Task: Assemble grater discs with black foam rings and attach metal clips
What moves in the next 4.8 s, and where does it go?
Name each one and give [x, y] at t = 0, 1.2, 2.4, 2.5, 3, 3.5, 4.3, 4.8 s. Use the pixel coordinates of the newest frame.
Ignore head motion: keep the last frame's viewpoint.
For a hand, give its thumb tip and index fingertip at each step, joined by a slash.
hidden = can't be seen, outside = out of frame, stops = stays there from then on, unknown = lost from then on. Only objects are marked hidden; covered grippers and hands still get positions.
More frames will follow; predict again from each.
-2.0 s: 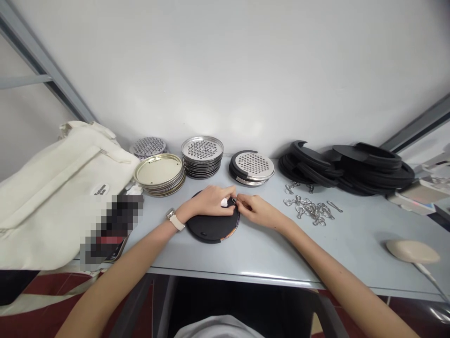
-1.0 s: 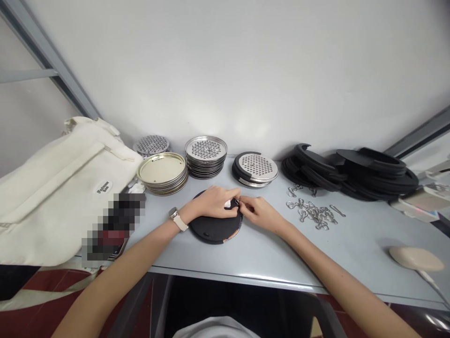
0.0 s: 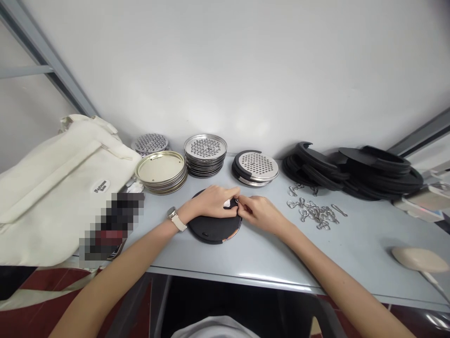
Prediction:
right hand: [240, 207]/[243, 211] [242, 206]/[244, 213] [241, 205]/[246, 213] [241, 206]/[247, 213] [241, 206]/[250, 213] stops

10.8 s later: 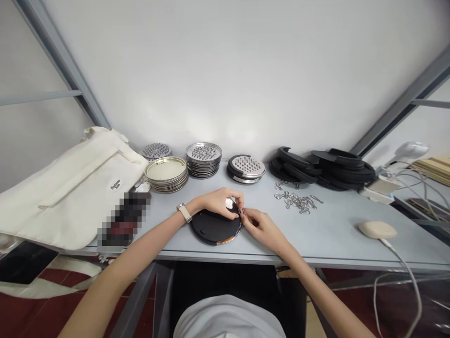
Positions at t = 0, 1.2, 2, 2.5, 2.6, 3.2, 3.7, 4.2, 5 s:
left hand: [235, 215]/[241, 211] [236, 217]/[242, 212] [236, 218]/[240, 211] [237, 217]/[239, 210] [237, 217]/[239, 210] [235, 217]/[240, 211] [236, 217]/[241, 212] [235, 218]/[242, 212] [228, 220]/[229, 211]

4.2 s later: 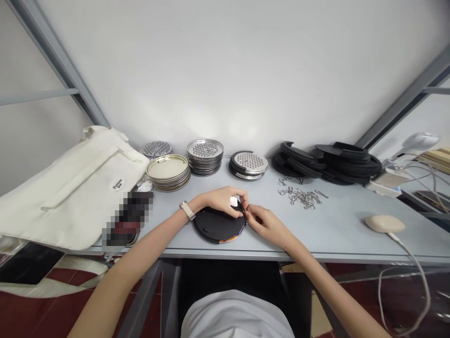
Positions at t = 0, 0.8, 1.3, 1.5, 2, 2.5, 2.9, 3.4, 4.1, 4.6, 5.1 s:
left hand: [239, 216]/[246, 209] [233, 218]/[233, 209] [239, 215]/[234, 210] [243, 214]/[236, 209] [245, 213]/[239, 211] [246, 214]/[241, 212] [246, 214]/[240, 211] [246, 214]/[239, 211] [246, 214]/[239, 212] [245, 215]/[239, 212] [246, 215]/[249, 204]

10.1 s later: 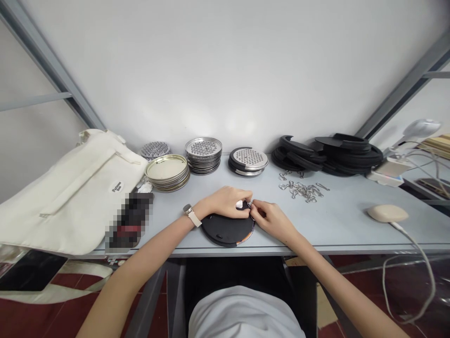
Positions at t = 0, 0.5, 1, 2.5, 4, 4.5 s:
right hand: [252, 208]/[259, 218] [252, 206]/[260, 216] [252, 203]/[251, 209] [252, 205]/[258, 214] [253, 206]/[261, 214] [253, 203]/[254, 212]

